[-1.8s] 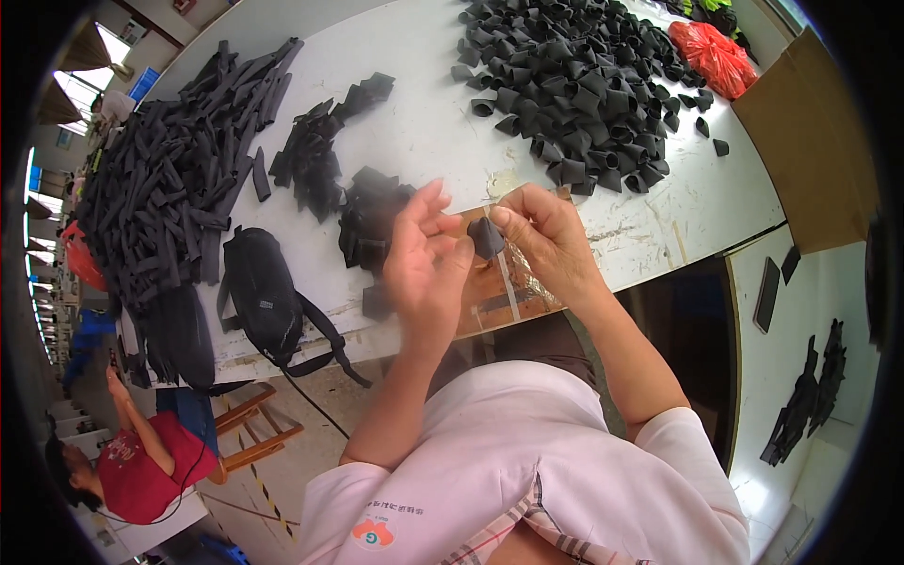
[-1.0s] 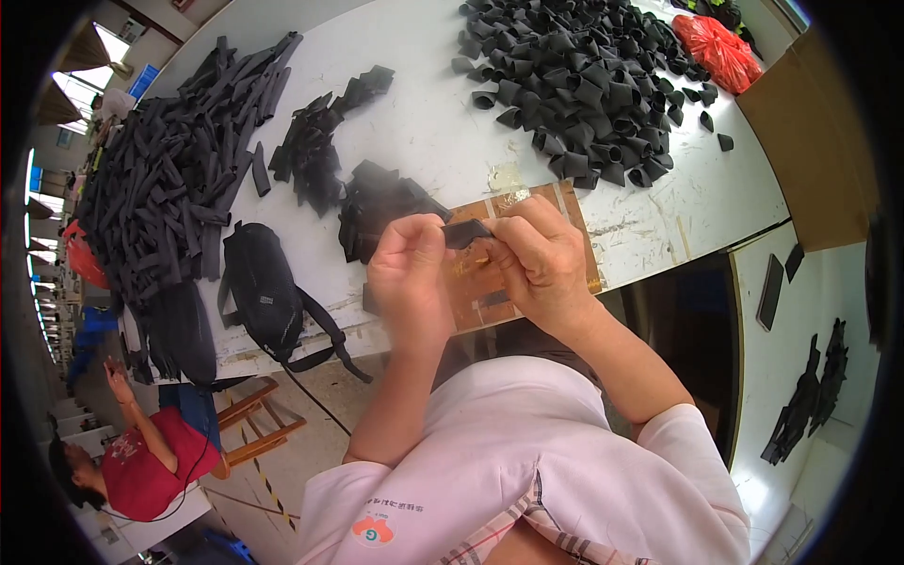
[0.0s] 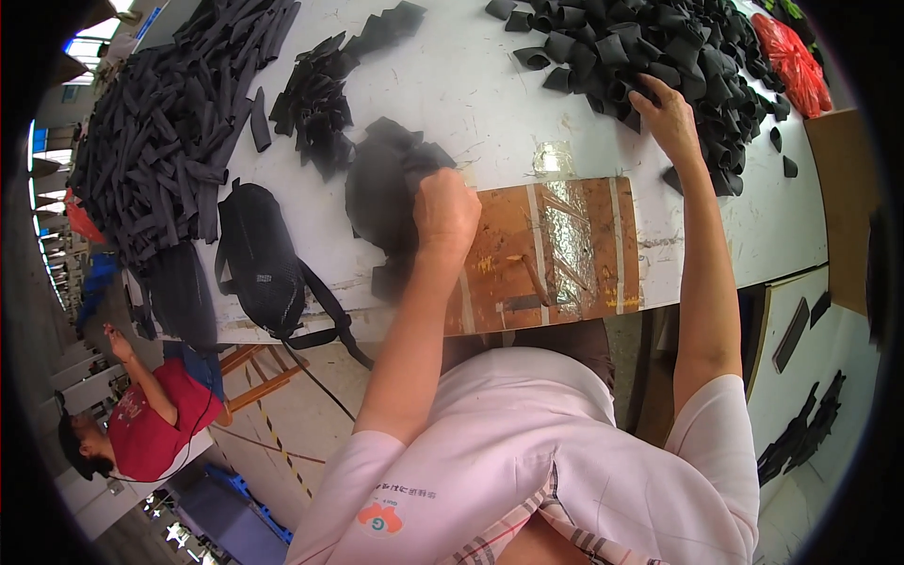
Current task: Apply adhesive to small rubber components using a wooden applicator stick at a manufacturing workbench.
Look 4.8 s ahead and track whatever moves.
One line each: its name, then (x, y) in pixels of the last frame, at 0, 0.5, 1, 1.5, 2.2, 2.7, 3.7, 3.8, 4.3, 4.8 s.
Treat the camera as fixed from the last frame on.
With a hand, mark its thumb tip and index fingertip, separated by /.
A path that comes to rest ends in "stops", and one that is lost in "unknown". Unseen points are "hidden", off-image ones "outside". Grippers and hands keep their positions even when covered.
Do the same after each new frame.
small black rubber sleeve: hidden (489, 275) (521, 330) (511, 299) (519, 310) (515, 288) (532, 277) (528, 282) (525, 272) (514, 262)
left hand: (461, 192)/(459, 196) (474, 293)/(476, 286) (491, 328)/(504, 318) (507, 316)/(507, 312) (502, 302)/(499, 283) (470, 286)/(497, 250) (508, 265)/(508, 253) (489, 264)/(494, 253) (502, 267)/(503, 250) (451, 257)/(462, 246)
right hand: (634, 99)/(643, 80) (533, 291)/(536, 283) (528, 307)/(520, 315) (523, 311)/(536, 295) (541, 309)/(539, 307) (551, 242)/(547, 283) (543, 256)/(556, 244) (538, 283)/(554, 248) (518, 298)/(545, 258) (533, 280)/(548, 262)

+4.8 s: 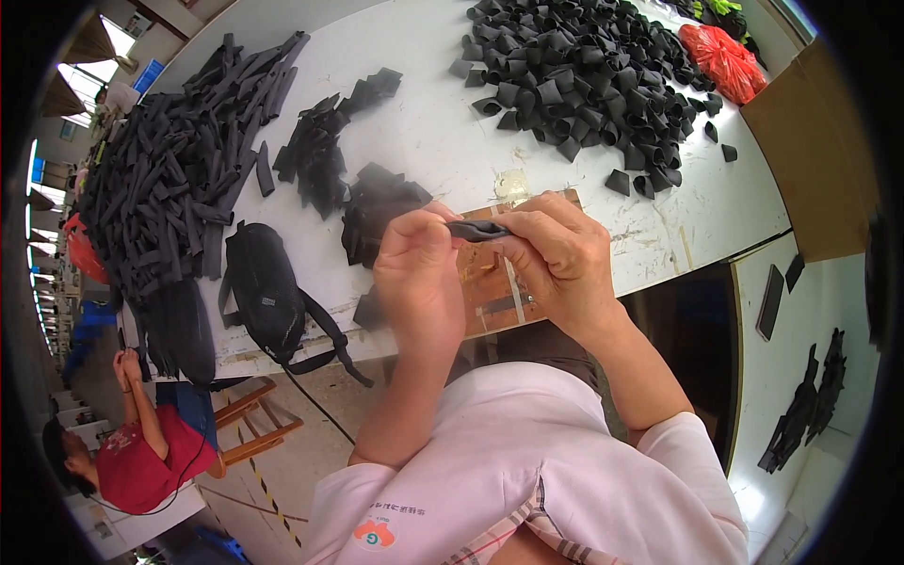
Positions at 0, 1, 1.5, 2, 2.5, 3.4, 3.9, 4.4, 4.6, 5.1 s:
small black rubber sleeve: (477, 230) (479, 226) (522, 264) hidden hidden hidden hidden hidden hidden hidden
small black rubber sleeve: hidden hidden hidden hidden (421, 270) (462, 281) (459, 280) (479, 304) (486, 303) (486, 247)
left hand: (432, 228)/(439, 221) (465, 240)/(462, 223) (509, 286)/(504, 278) (444, 251)/(416, 258) (416, 261)/(412, 266) (449, 269)/(445, 279) (462, 291)/(462, 291) (470, 305)/(466, 282) (473, 298)/(469, 278) (459, 228)/(470, 212)
right hand: (495, 247)/(504, 230) (500, 240)/(518, 241) (533, 272)/(526, 299) (581, 206)/(561, 222) (505, 307)/(505, 314) (466, 279)/(467, 273) (459, 301)/(464, 276) (492, 294)/(493, 293) (504, 292)/(501, 302) (497, 207)/(498, 243)

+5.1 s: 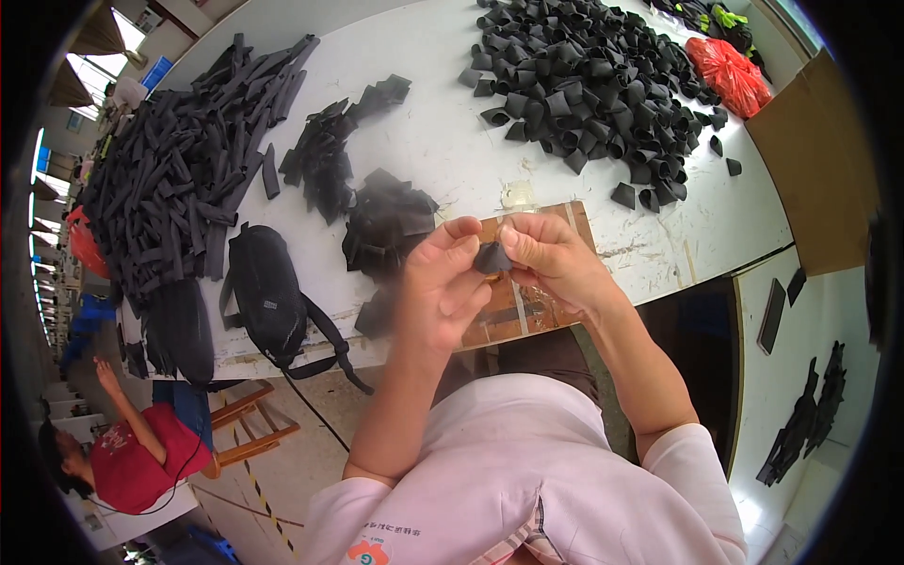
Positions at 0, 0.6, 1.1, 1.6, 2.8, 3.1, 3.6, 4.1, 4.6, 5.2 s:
small black rubber sleeve: (492, 257) (508, 255) (480, 244) (476, 253) (530, 286) (516, 296) hidden hidden hidden hidden
small black rubber sleeve: hidden hidden hidden hidden hidden (470, 296) (468, 299) (501, 306) (518, 342) (508, 299)
left hand: (464, 237)/(476, 221) (494, 249)/(496, 234) (436, 239)/(449, 231) (439, 259)/(447, 254) (509, 303)/(503, 296) (501, 318)/(500, 312) (463, 292)/(448, 277) (490, 315)/(491, 310) (503, 325)/(510, 321) (494, 302)/(493, 299)
right hand: (504, 216)/(504, 253) (502, 233)/(504, 241) (502, 256)/(508, 232) (502, 258)/(505, 248) (533, 313)/(544, 300) (529, 320)/(533, 303) (623, 153)/(616, 150) (514, 313)/(505, 315) (531, 321)/(531, 343) (516, 303)/(518, 297)

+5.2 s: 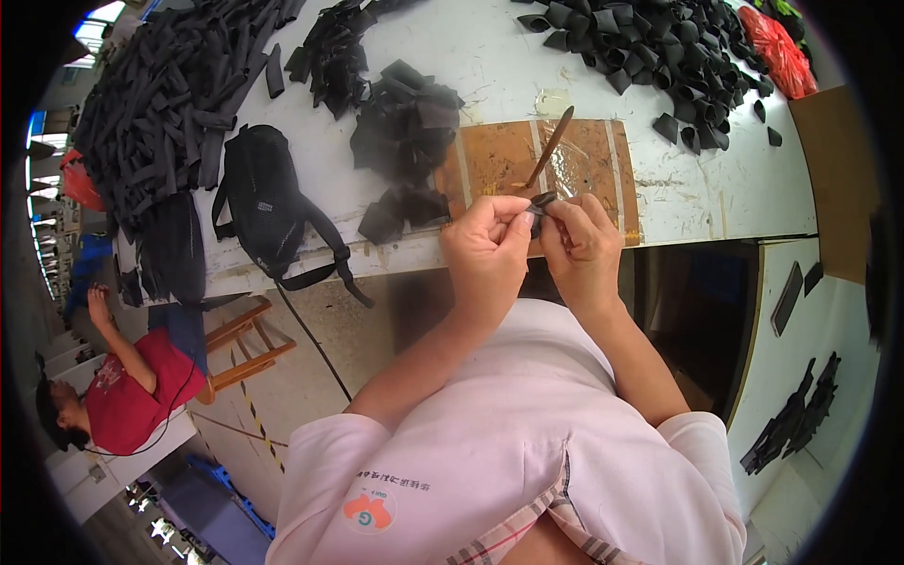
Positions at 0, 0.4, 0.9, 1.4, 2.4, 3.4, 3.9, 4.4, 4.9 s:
small black rubber sleeve: (540, 210) (551, 220) (539, 154) (524, 118) hidden hidden hidden hidden hidden
small black rubber sleeve: hidden hidden hidden hidden (425, 197) (525, 215) (511, 185) (520, 184) (517, 196)
left hand: (524, 212)/(523, 207) (528, 207)/(528, 191) (509, 139)/(526, 123) (484, 92)/(496, 90) (441, 219)/(437, 208) (516, 223)/(513, 226) (521, 200)/(520, 199) (519, 202)/(519, 202) (506, 194)/(500, 197)
right hand: (548, 216)/(550, 210) (577, 202)/(574, 228) (557, 113)/(550, 156) (541, 151)/(564, 121) (521, 207)/(518, 230) (527, 211)/(536, 200) (524, 206)/(530, 200) (532, 207)/(531, 196) (530, 212)/(531, 199)

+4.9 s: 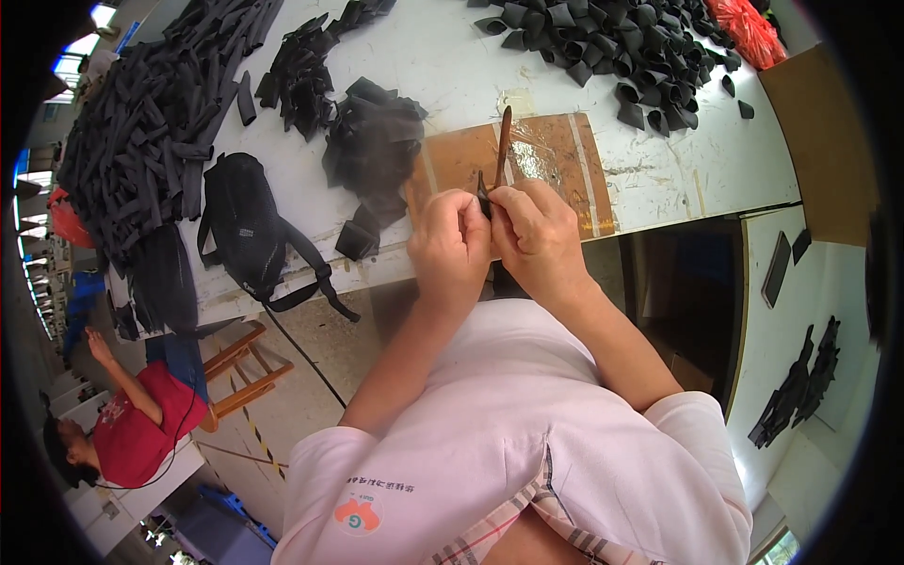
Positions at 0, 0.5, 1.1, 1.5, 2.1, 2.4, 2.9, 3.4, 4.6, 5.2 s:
small black rubber sleeve: (483, 198) (485, 208) (509, 194) (494, 149) (475, 133) (491, 143) (491, 146) (497, 141) hidden hidden
small black rubber sleeve: hidden hidden hidden hidden hidden hidden hidden hidden (412, 210) (490, 222)
left hand: (472, 198)/(467, 201) (473, 210)/(473, 185) (467, 181)/(482, 156) (466, 131)/(468, 109) (436, 129)/(447, 117) (452, 148)/(453, 134) (467, 149)/(466, 129) (474, 138)/(477, 126) (399, 199)/(393, 202) (464, 215)/(465, 213)
right hand: (497, 212)/(497, 200) (498, 201)/(497, 193) (532, 150)/(525, 183) (506, 120)/(506, 154) (490, 154)/(507, 138) (510, 170)/(525, 162) (503, 156)/(511, 146) (497, 157)/(506, 144) (463, 221)/(472, 214) (488, 194)/(483, 209)

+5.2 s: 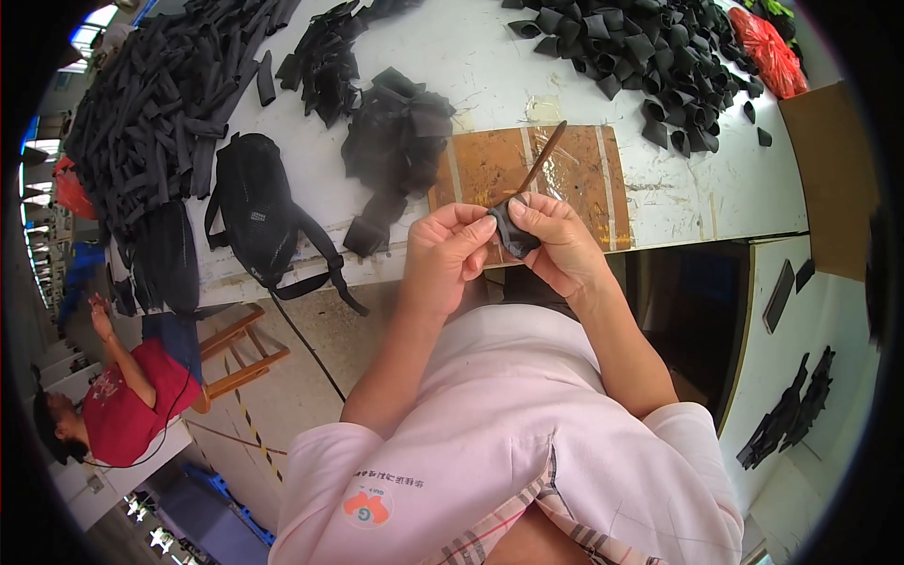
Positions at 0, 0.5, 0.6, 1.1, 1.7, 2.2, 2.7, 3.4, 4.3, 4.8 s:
small black rubber sleeve: (514, 229) (510, 218) (511, 215) (539, 211) (538, 157) (514, 139) (520, 144) (519, 149) hidden hidden
left hand: (488, 220)/(489, 218) (500, 220)/(501, 221) (497, 213)/(496, 208) (518, 198)/(516, 182) (521, 130)/(511, 84) (459, 131)/(474, 120) (464, 139)/(481, 130) (481, 147)/(485, 138) (385, 193)/(378, 207) (383, 196)/(377, 203)
right hand: (514, 200)/(508, 215) (516, 228)/(518, 218) (523, 222)/(526, 213) (560, 188)/(555, 214) (552, 125)/(556, 143) (533, 158)/(542, 138) (543, 153)/(556, 140) (541, 158)/(548, 152) (577, 172)/(551, 196) (544, 189)/(527, 216)

